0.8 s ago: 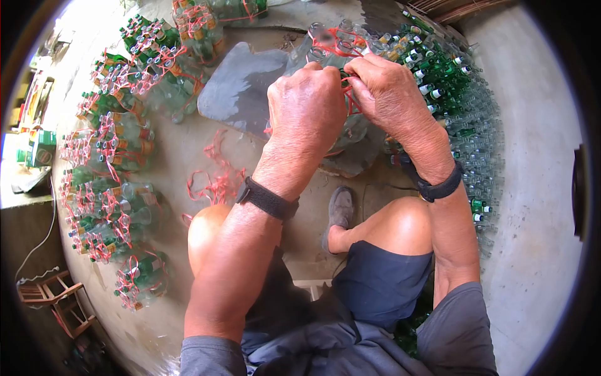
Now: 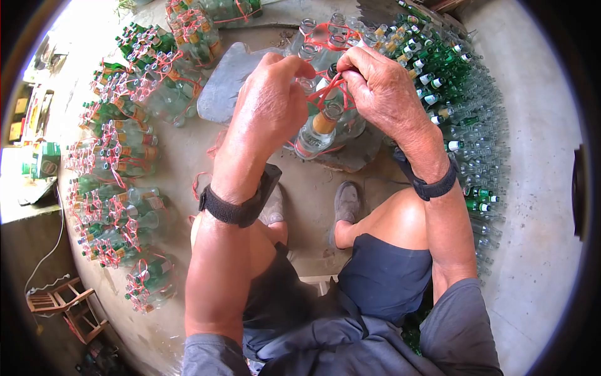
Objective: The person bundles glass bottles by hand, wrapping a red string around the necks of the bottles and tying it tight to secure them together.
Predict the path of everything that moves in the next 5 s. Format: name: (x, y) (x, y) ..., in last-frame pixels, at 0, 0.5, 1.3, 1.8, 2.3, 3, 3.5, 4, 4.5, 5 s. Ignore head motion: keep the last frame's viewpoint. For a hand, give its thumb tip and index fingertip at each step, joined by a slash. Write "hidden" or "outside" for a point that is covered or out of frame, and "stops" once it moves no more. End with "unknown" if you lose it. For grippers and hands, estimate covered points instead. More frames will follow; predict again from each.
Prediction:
red plastic string: (331, 83) (328, 80) (341, 79) (342, 75) (341, 72) (341, 67) stops
left hand: (292, 84)/(309, 72) (304, 98)/(313, 82) (326, 83)/(321, 79) (328, 80)/(320, 81) (330, 77)/(321, 74) (327, 71)/(320, 74) (322, 69)/(319, 71) (319, 69)/(321, 68) stops
right hand: (350, 71)/(346, 67) (337, 70)/(334, 68) (352, 72)/(348, 69) (349, 72)/(348, 63) (346, 69)/(347, 64) (341, 65)/(342, 58) (338, 58)/(341, 57) (340, 55)/(344, 59) (341, 58)/(341, 61) (343, 60)/(339, 62)

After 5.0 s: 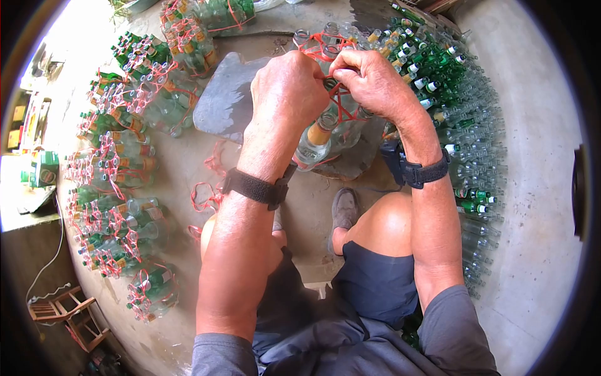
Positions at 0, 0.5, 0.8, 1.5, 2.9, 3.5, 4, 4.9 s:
red plastic string: (330, 78) (330, 79) (331, 78) (331, 79) (324, 90) (331, 88) (334, 89) (337, 83)
right hand: (336, 72)/(332, 73) (338, 73)/(332, 74) (342, 75)/(334, 74) (339, 76)/(337, 76) (334, 77)/(338, 76) (334, 78)/(343, 69) (346, 78)/(348, 72) (343, 70)/(337, 68)

